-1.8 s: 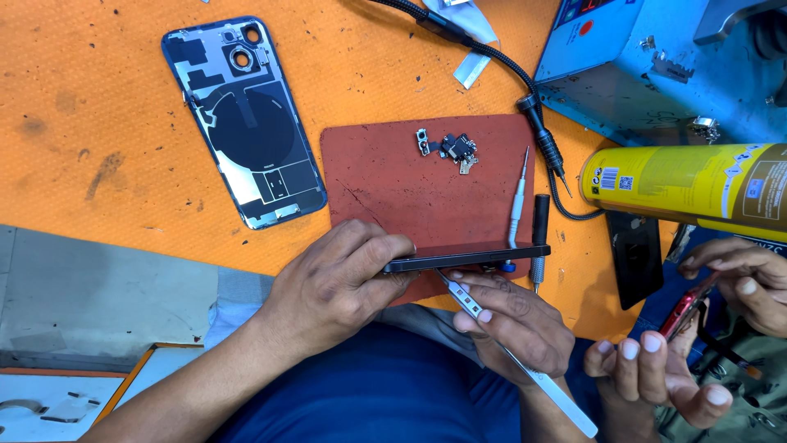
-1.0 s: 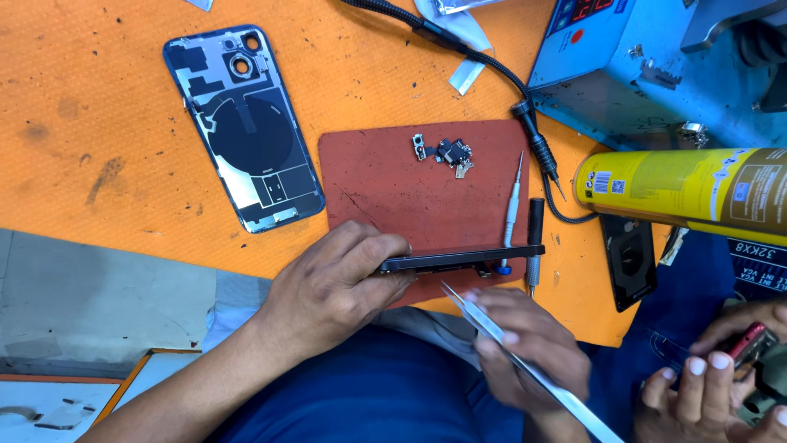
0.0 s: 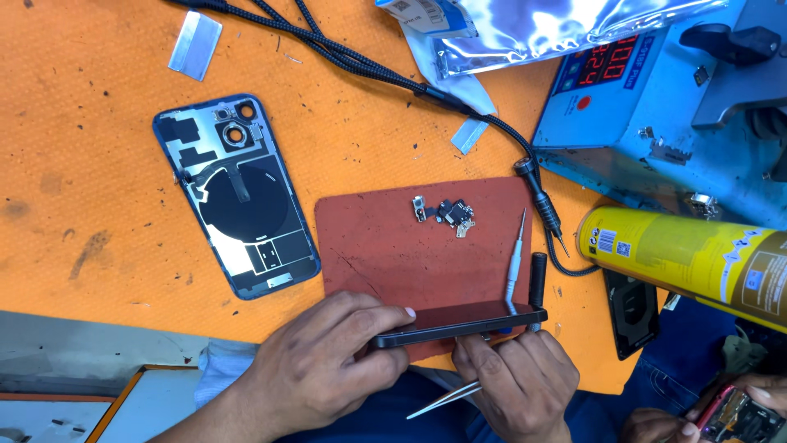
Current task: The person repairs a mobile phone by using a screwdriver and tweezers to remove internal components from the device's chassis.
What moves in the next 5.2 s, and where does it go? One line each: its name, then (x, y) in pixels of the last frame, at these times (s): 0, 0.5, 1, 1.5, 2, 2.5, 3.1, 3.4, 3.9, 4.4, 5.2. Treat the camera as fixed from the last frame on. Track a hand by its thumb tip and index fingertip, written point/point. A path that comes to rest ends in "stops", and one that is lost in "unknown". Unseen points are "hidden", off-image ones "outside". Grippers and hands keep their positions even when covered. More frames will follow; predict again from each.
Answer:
metal tweezers: (465, 391) (467, 393) (469, 396) (503, 405) (505, 430) (502, 427) (509, 435) (507, 430) (504, 434) (500, 434) (495, 435)
left hand: (399, 365)/(396, 357) (395, 366)/(391, 360) (394, 363)/(398, 356) (402, 359)/(399, 341) (408, 361)/(400, 344) (402, 360)/(398, 345) (402, 359)/(398, 347) (402, 359)/(396, 348) (401, 352)/(399, 341) (400, 354)/(399, 342) (399, 357)/(396, 347)
right hand: (456, 339)/(467, 327) (456, 343)/(466, 330) (463, 351)/(475, 334) (476, 385)/(485, 360) (444, 387)/(471, 375) (431, 371)/(465, 365) (426, 371)/(463, 363) (429, 372)/(462, 367) (426, 368)/(453, 366) stops

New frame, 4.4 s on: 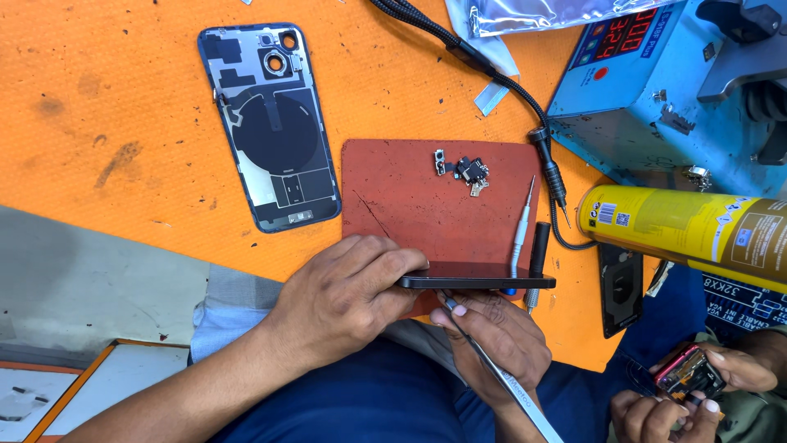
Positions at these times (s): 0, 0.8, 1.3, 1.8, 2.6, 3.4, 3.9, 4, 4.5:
metal tweezers: (504, 375) (499, 375) (497, 374) (501, 374) (467, 362) (461, 345) stops
right hand: (430, 314)/(461, 310) (429, 313)/(457, 309) (428, 312)/(456, 309) (429, 313)/(460, 308) (471, 306)/(483, 290) (460, 294)/(476, 282) (461, 294)/(471, 291) stops

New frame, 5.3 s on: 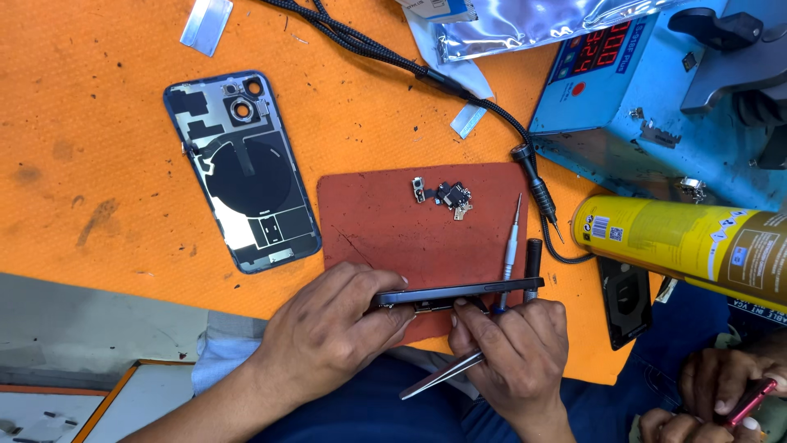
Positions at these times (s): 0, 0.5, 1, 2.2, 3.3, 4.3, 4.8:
metal tweezers: (455, 368) (514, 398) (507, 397) (486, 372) (482, 374) (508, 346) (486, 350)
left hand: (407, 328)/(400, 311) (404, 326)/(396, 313) (405, 330)/(401, 312) (410, 329)/(402, 313) (415, 333)/(398, 316) (395, 328)/(410, 309) (380, 317)/(410, 281)
right hand: (457, 317)/(463, 301) (489, 383)/(483, 330) (454, 372)/(465, 350) (442, 352)/(465, 335) (439, 353)/(460, 340) (486, 317)/(497, 298) (477, 321)/(489, 308)

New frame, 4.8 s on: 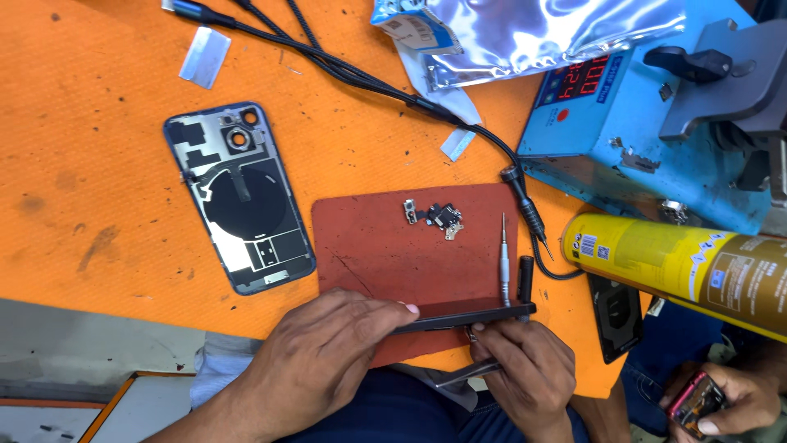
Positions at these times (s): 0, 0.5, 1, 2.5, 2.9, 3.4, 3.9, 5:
metal tweezers: (480, 368) (468, 382) (468, 379) (470, 369) (489, 388) (482, 370) (477, 364) (497, 405)
left hand: (376, 339)/(404, 305) (395, 353)/(408, 332) (391, 346)/(406, 329) (377, 332)/(408, 300) (377, 328)/(406, 291) (377, 331)/(407, 292) (382, 338)/(412, 315) (395, 348)/(397, 332)
right hand: (471, 339)/(482, 326) (470, 353)/(477, 342) (468, 348)/(478, 342) (462, 338)/(476, 324) (476, 346)/(493, 331) (470, 333)/(479, 318) (464, 332)/(475, 319) (450, 368)/(458, 347)

